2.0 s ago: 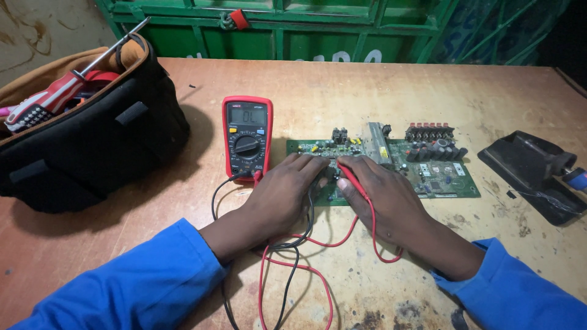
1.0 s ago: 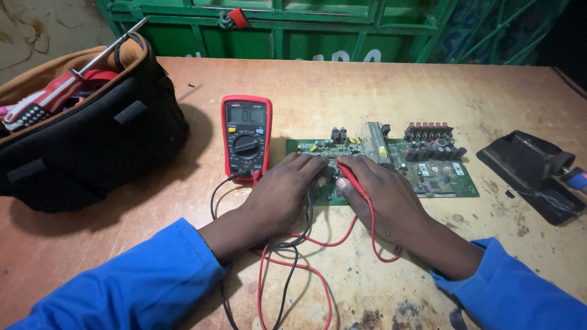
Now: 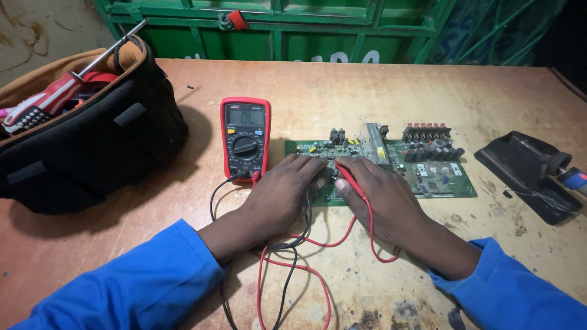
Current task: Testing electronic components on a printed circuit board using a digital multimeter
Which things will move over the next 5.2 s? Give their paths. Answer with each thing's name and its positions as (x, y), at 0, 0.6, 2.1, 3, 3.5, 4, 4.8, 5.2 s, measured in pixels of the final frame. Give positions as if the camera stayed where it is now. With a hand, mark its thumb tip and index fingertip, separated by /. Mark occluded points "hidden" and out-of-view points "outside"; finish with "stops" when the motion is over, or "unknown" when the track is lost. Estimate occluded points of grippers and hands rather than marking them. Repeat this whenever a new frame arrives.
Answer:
red multimeter probe with lead: (350, 181) (350, 181) (423, 122) (416, 131) stops
right hand: (340, 180)/(335, 163) (341, 180)/(335, 164) (404, 122)/(395, 130) (390, 130)/(379, 132) stops

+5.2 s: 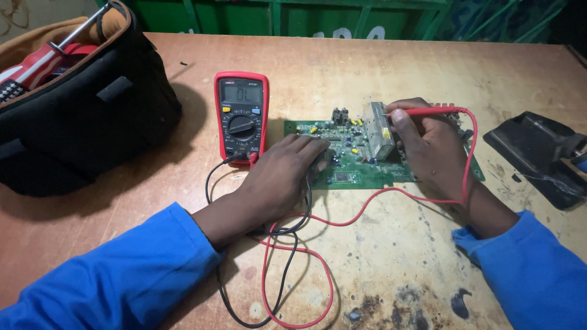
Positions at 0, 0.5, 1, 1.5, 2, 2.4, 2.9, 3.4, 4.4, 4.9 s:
black multimeter probe with lead: (307, 181) (307, 180) (308, 176) (311, 154) (317, 153) (317, 152) (319, 150) stops
left hand: (316, 167)/(329, 147) (317, 166)/(330, 145) (322, 159)/(330, 141) (310, 142)/(336, 129) (326, 148)/(340, 135) (331, 145)/(339, 135) (329, 138)/(341, 130) (324, 141)/(340, 131) (338, 143)/(342, 131) (338, 142)/(340, 133)

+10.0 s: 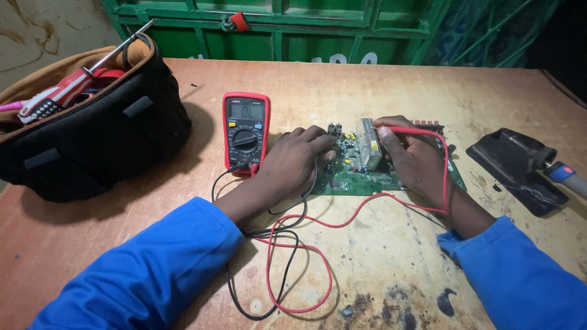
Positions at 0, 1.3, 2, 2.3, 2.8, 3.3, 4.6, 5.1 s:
right hand: (383, 126)/(374, 122) (383, 127)/(373, 122) (383, 126)/(373, 122) (384, 125)/(374, 122) (383, 125)/(372, 122) (383, 126)/(373, 124) (387, 131)/(384, 143) (391, 128)/(388, 142)

